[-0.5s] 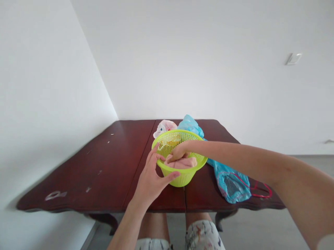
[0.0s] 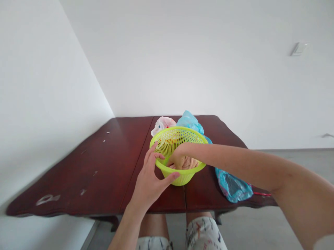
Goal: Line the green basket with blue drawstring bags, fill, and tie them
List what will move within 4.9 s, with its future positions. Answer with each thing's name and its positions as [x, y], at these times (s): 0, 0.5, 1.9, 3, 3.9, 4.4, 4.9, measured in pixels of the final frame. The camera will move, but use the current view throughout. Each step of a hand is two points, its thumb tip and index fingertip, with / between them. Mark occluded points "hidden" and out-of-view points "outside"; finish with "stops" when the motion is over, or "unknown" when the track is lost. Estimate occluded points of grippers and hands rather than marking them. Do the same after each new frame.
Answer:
pink towel: hidden [177, 154] [117, 145] [132, 150] [134, 153] [133, 157] [133, 157]
blue bag with red drawstring: [232, 185] [232, 185] [232, 185] [228, 174] [224, 173] [202, 192] [188, 214]
left hand: [175, 170]/[164, 161] [174, 171]/[160, 149] [122, 154]/[112, 143] [125, 152]/[123, 151] [123, 153]/[122, 151] [163, 215]/[164, 202] [176, 227]/[180, 215]

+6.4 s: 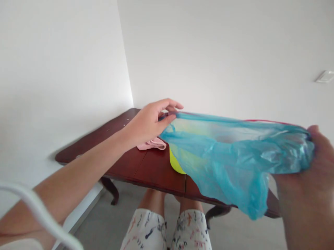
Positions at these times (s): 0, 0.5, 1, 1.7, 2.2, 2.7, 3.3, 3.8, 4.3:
blue bag with red drawstring: [237, 156] [240, 86] [202, 135] [211, 129] [193, 143] [188, 145] [192, 143] [190, 143] [190, 144]
left hand: [177, 118]/[181, 113] [154, 68]/[161, 57] [177, 104]/[176, 115] [204, 87]/[215, 91] [193, 112]/[197, 104] [170, 125]/[175, 127] [176, 124]/[177, 127] [174, 125]/[177, 127] [175, 126]/[172, 131]

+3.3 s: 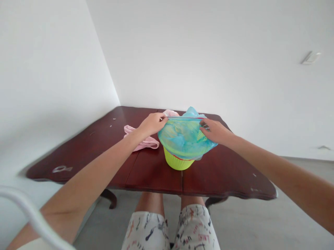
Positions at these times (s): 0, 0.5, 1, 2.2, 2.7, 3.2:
blue bag with red drawstring: [186, 138] [183, 138] [183, 139] [185, 147] [188, 148] [191, 148]
left hand: [166, 119]/[168, 122] [164, 121]/[168, 122] [166, 121]/[163, 127] [184, 144]/[179, 150] unknown
right hand: [201, 128]/[199, 127] [197, 125]/[197, 125] [193, 126]/[195, 125] [184, 138]/[182, 138] unknown

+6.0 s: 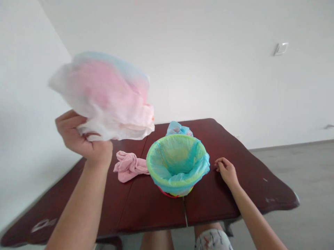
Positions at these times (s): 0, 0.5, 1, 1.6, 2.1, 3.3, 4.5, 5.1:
filled white plastic bag with orange print: hidden [179, 159] [181, 167] [173, 160] hidden [172, 166] stops
right hand: [217, 162]/[215, 163] [216, 164]/[214, 165] [216, 163]/[214, 165] [215, 163]/[214, 165] [216, 162]/[215, 164] [205, 194]/[205, 185] [206, 184]/[200, 184] [202, 175]/[199, 176]

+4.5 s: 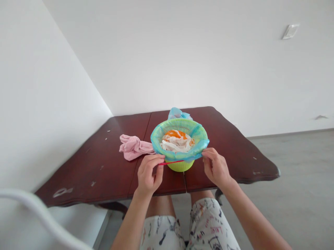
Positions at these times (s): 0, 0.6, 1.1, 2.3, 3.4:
blue bag with red drawstring: [180, 144] [182, 143] [183, 145] [182, 142] [186, 140]
left hand: [160, 163]/[163, 161] [181, 160]/[178, 156] [161, 141]/[160, 150] [151, 132]/[149, 135] [162, 129]/[161, 129]
right hand: [205, 157]/[201, 156] [203, 147]/[200, 149] [207, 142]/[210, 144] [210, 130]/[207, 126] [208, 126]/[211, 120]

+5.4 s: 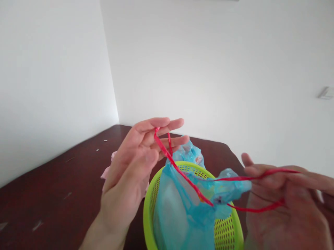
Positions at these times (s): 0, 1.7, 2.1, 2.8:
blue bag with red drawstring: [188, 208] [187, 249] outside [189, 230]
left hand: [158, 144]/[168, 124] [217, 222]/[223, 220] [214, 242]/[203, 233] outside/[211, 194]
right hand: [277, 187]/[279, 180] [215, 215]/[221, 213] [231, 205]/[236, 204] [241, 205]/[245, 208]

